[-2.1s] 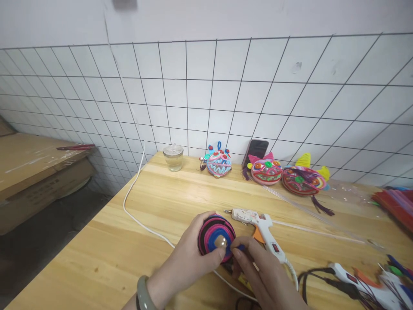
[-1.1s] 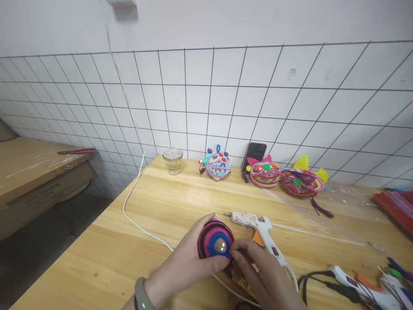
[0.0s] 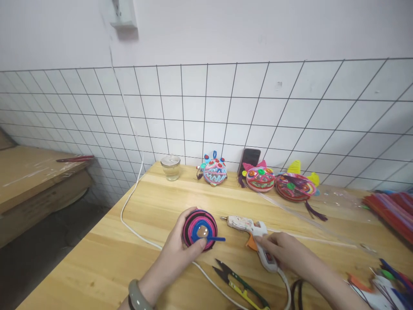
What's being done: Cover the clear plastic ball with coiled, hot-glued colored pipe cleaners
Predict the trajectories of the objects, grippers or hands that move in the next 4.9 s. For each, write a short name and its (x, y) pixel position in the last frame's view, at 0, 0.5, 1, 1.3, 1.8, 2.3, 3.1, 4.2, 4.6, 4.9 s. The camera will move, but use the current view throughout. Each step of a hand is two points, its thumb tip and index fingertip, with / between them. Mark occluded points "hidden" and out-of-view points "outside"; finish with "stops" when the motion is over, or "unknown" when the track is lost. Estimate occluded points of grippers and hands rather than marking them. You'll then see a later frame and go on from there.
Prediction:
ball wrapped in blue, pink and black pipe cleaners: (199, 230) (199, 226) (201, 229) (209, 238) (214, 246) (216, 256) (214, 259) (212, 252) stops
left hand: (205, 236)/(197, 210) (205, 240)/(194, 206) (208, 245)/(196, 209) (217, 257)/(205, 215) (225, 269)/(213, 223) (222, 285)/(216, 228) (225, 260)/(223, 241) (220, 277)/(217, 230) (225, 281)/(219, 232) (222, 275)/(219, 232)
right hand: (257, 238)/(275, 259) (258, 244)/(269, 257) (251, 244)/(255, 248) (232, 272)/(225, 268) (232, 268)/(228, 265) (238, 279)/(226, 273) (234, 277)/(220, 271) (233, 264)/(231, 269) (234, 265)/(231, 268) (231, 267)/(227, 271)

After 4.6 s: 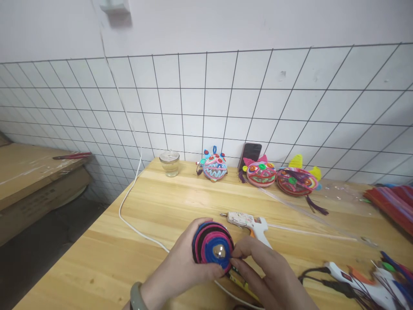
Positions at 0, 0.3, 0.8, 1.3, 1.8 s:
ball wrapped in blue, pink and black pipe cleaners: (213, 247) (213, 249) (200, 230) (192, 222) (190, 221)
left hand: (227, 277)/(219, 228) (223, 271)/(220, 228) (206, 243)/(197, 209) (200, 229)/(186, 202) (198, 227)/(183, 201)
right hand: (235, 261)/(232, 264) (232, 263)/(228, 267) (260, 229)/(271, 250) (256, 241)/(270, 250) (250, 235)/(262, 245)

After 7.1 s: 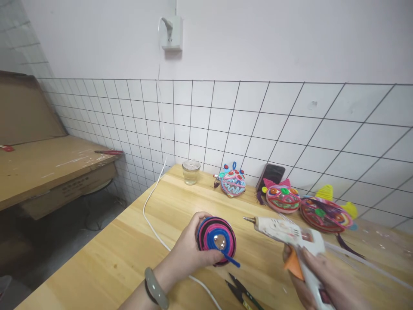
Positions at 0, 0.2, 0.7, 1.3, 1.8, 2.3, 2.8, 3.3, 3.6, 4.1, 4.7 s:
ball wrapped in blue, pink and black pipe cleaners: (216, 240) (217, 240) (223, 246) (231, 256) (236, 265) (235, 266) (236, 268) (235, 268) (233, 264) stops
left hand: (226, 259)/(214, 221) (227, 260)/(215, 221) (236, 269)/(223, 226) (241, 280)/(230, 235) (248, 300)/(238, 243) (246, 296)/(240, 246) (250, 307)/(240, 250) (250, 300)/(241, 251) (241, 287)/(239, 248) (247, 294)/(234, 245) (247, 286)/(233, 245)

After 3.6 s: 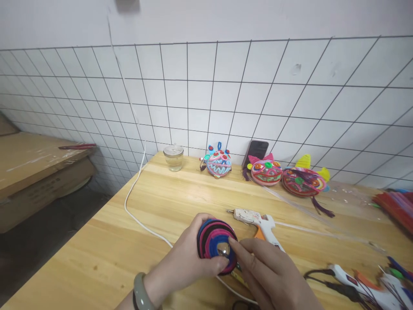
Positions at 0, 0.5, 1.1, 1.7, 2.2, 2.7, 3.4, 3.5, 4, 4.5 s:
left hand: (227, 266)/(223, 228) (231, 273)/(219, 227) (231, 266)/(218, 227) (231, 262)/(220, 229) (231, 267)/(219, 220) (227, 248)/(221, 221) (234, 266)/(224, 226) (234, 267)/(224, 227) (229, 253)/(224, 229) (225, 244)/(221, 225)
right hand: (245, 266)/(228, 242) (241, 264)/(223, 240) (241, 266)/(224, 236) (245, 256)/(224, 232) (244, 257)/(226, 231) (243, 251)/(225, 229) (241, 251)/(230, 246) (241, 252)/(231, 245) (240, 255)/(228, 246) (238, 261)/(225, 238)

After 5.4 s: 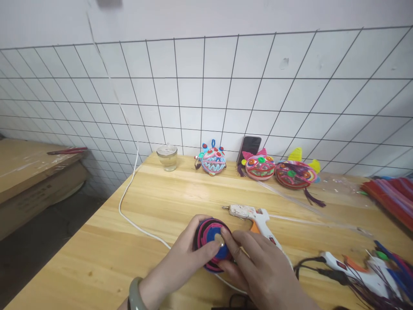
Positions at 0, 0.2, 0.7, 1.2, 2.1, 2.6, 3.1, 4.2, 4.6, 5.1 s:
ball wrapped in blue, pink and black pipe cleaners: (212, 245) (212, 246) (214, 245) (214, 249) (221, 259) (221, 246) (216, 238) (215, 238) stops
left hand: (219, 238)/(219, 226) (221, 244)/(220, 228) (230, 264)/(221, 227) (223, 262)/(222, 232) (231, 295)/(225, 234) (229, 276)/(209, 215) (227, 256)/(213, 213) (219, 252)/(212, 214) (225, 257)/(216, 218) (218, 250)/(214, 217)
right hand: (224, 261)/(221, 234) (224, 265)/(219, 237) (226, 264)/(222, 237) (228, 267)/(218, 240) (224, 260)/(232, 252) (230, 243)/(235, 242) (227, 239)/(240, 253) (235, 233)/(235, 253) (224, 248)/(236, 261) (223, 245)/(237, 263)

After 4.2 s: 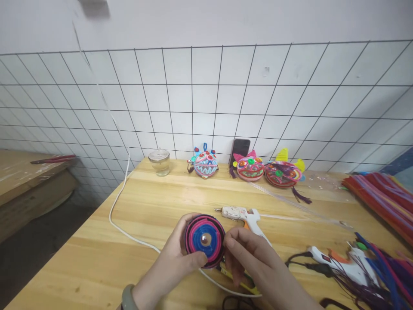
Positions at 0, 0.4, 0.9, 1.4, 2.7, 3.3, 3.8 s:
ball wrapped in blue, pink and black pipe cleaners: (205, 241) (208, 243) (207, 244) (206, 244) (181, 217) (196, 228) (198, 227)
white hot glue gun with orange trigger and white cord: (248, 219) (248, 219) (248, 219) (248, 219) (254, 196) (260, 207) (250, 226)
left hand: (209, 255)/(203, 218) (214, 259)/(207, 221) (209, 253)/(206, 220) (206, 245)/(206, 221) (170, 229)/(175, 197) (200, 241)/(188, 205) (205, 240)/(192, 207)
right hand: (224, 235)/(225, 255) (215, 250)/(227, 262) (214, 248)/(228, 265) (224, 234)/(230, 258) (249, 209)/(249, 213) (246, 233)/(246, 229) (225, 239)/(219, 235)

